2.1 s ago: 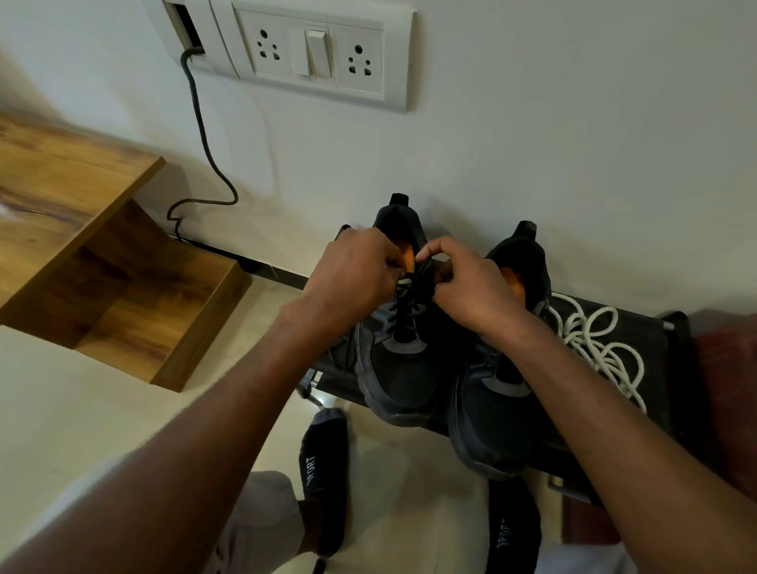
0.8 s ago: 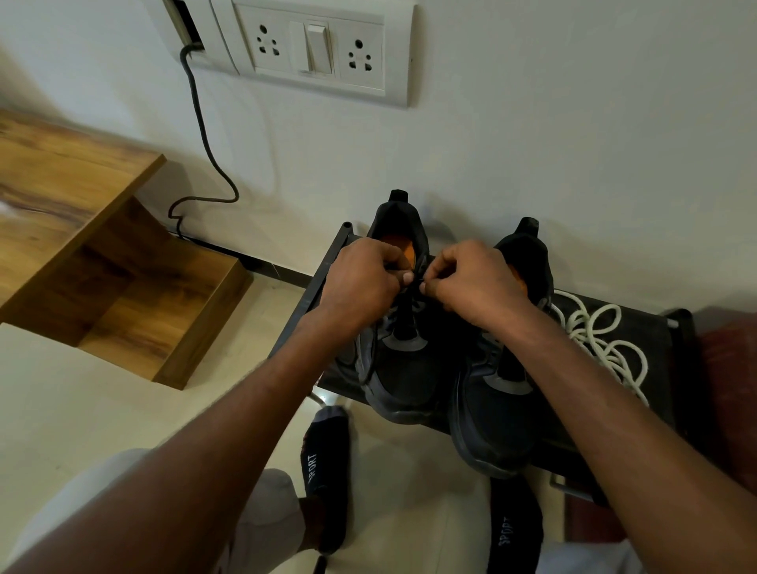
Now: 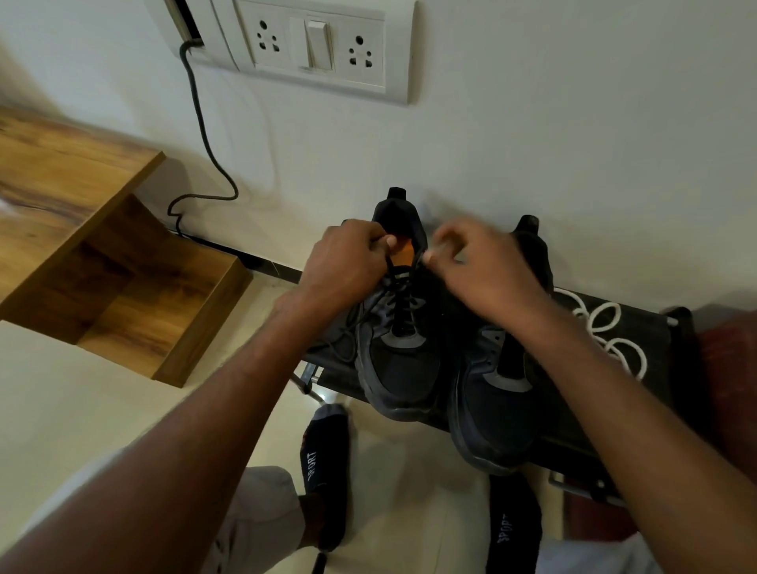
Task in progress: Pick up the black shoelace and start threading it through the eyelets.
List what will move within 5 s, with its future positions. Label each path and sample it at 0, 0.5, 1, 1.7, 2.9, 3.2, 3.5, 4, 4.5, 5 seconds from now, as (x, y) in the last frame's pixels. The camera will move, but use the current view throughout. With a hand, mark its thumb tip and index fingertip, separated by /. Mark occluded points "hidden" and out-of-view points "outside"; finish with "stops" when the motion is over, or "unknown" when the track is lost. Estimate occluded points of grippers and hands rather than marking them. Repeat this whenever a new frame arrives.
black shoelace: (408, 290) (445, 234) (405, 288) (410, 277) (404, 262) (400, 267) (439, 248) (404, 280) (396, 286) (395, 283)
left hand: (390, 236)/(389, 254) (384, 239)/(387, 248) (380, 248)/(391, 248) (370, 279)/(386, 246) (393, 188)/(385, 201) (392, 182)/(391, 203) (440, 280)/(428, 279) (380, 236)/(388, 238) (354, 264)/(387, 251) (347, 263)/(384, 256)
right hand: (430, 259)/(438, 253) (507, 141)/(495, 163) (423, 235)/(424, 252) (439, 270)/(431, 266) (461, 232)/(445, 220) (430, 213)/(415, 215) (438, 209)/(423, 214) (429, 236)/(419, 229) (403, 243)/(395, 242) (395, 258)/(388, 265)

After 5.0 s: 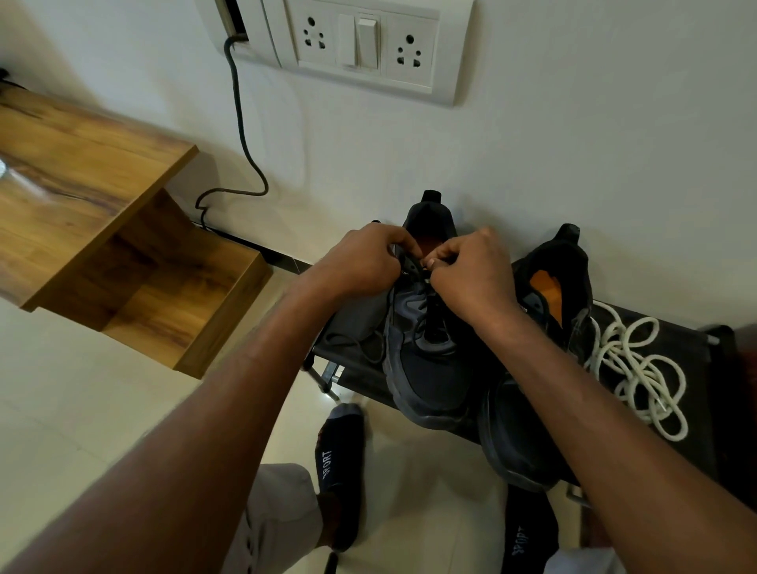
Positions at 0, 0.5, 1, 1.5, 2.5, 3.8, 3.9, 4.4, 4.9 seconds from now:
black shoelace: (428, 288) (433, 289) (428, 292) (419, 267) (425, 285) (442, 281) (441, 283) (440, 272) (440, 282)
left hand: (381, 266)/(418, 260) (386, 263)/(425, 260) (412, 270)/(400, 265) (372, 143)/(372, 155) (399, 236)/(395, 233) (435, 242)/(405, 264) (407, 257)/(388, 263) (427, 250)/(407, 262) (438, 253)/(435, 255)
right hand: (429, 262)/(422, 269) (443, 261)/(434, 268) (427, 257)/(420, 259) (461, 247)/(438, 250) (449, 247)/(428, 251) (542, 194)/(539, 199) (522, 219)/(519, 226) (490, 225)/(484, 227) (475, 243)/(462, 232)

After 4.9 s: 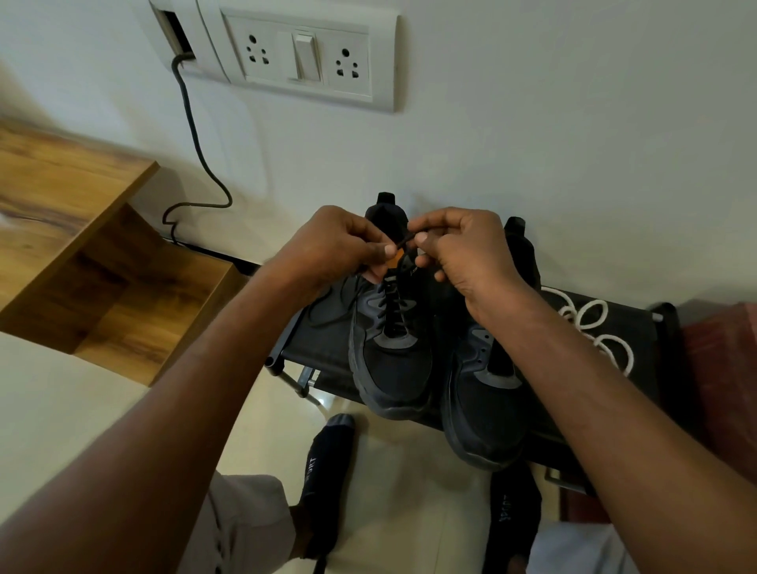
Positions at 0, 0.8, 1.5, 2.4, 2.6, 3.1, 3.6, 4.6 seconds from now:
black shoelace: (394, 279) (395, 290) (400, 288) (403, 292) (407, 268) (395, 289) stops
left hand: (389, 252)/(387, 254) (376, 255)/(392, 256) (389, 257)/(399, 262) (401, 249)/(391, 270) (381, 246)/(378, 266) (377, 234)/(378, 255) (372, 266)/(360, 249) (370, 274)/(362, 274)
right hand: (425, 240)/(412, 231) (422, 276)/(393, 252) (429, 276)/(402, 252) (421, 259)/(418, 274) (464, 205)/(445, 210) (406, 268)/(412, 277) (418, 231)/(441, 230) (412, 272)/(411, 252)

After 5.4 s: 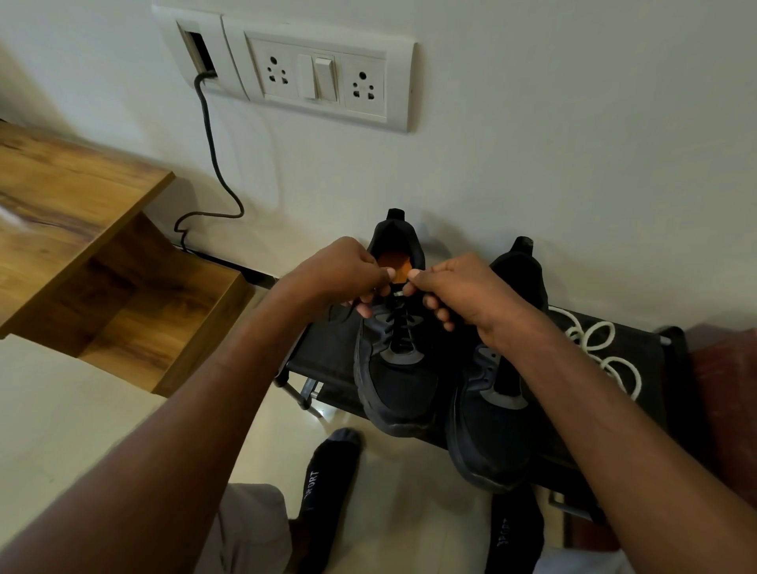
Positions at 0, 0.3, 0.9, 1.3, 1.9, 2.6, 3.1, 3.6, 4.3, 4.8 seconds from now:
black shoelace: (400, 308) (400, 306) (402, 297) (399, 309) (408, 316) (395, 325) (400, 313) (403, 316) stops
left hand: (390, 271)/(379, 294) (386, 264)/(371, 288) (402, 108)/(405, 162) (366, 20)/(406, 19) outside outside (334, 299)/(346, 300) (403, 338)/(389, 331) (398, 331)/(392, 330) (389, 330)/(387, 331)
right hand: (411, 273)/(407, 296) (416, 263)/(407, 285) (443, 143)/(422, 167) (526, 63)/(465, 9) outside outside (451, 300)/(448, 284) (420, 330)/(419, 331) (414, 338)/(419, 336) (408, 331)/(414, 336)

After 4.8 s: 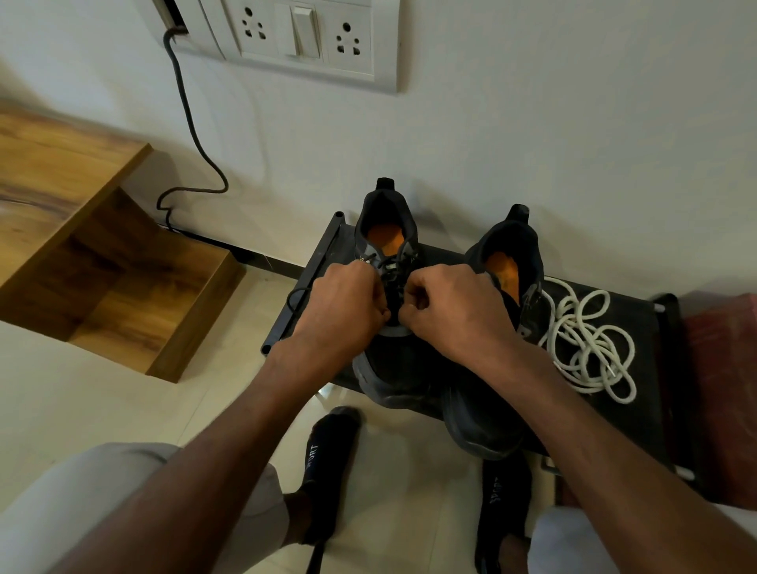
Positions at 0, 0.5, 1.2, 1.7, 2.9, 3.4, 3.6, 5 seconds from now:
left hand: (382, 304)/(380, 304) (383, 297)/(380, 300) (382, 297)/(380, 296) (380, 303)/(376, 295) (371, 291)/(375, 290) (380, 296)/(376, 298) (382, 290)/(379, 291) (365, 275)/(373, 274)
right hand: (402, 304)/(408, 308) (407, 294)/(410, 300) (408, 294)/(406, 290) (400, 285)/(405, 289) (403, 291)/(404, 284) (397, 280)/(401, 284) (418, 276)/(410, 272) (400, 278)/(403, 270)

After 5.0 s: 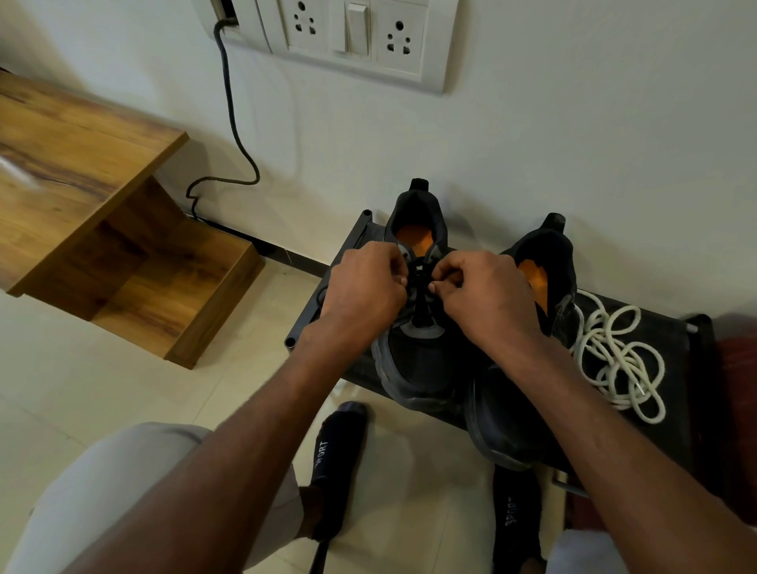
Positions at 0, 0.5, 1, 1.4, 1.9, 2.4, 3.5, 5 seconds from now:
left hand: (395, 275)/(404, 274) (414, 275)/(415, 270) (405, 282)/(411, 277) (400, 278)/(414, 274) (393, 273)/(410, 269) (402, 266)/(411, 260) (409, 250)/(409, 254) (379, 258)/(377, 265)
right hand: (431, 279)/(433, 272) (427, 277)/(432, 278) (435, 271)/(435, 276) (435, 281)/(434, 271) (435, 268)/(433, 267) (436, 269)/(432, 258) (433, 266)/(437, 261) (485, 251)/(476, 263)

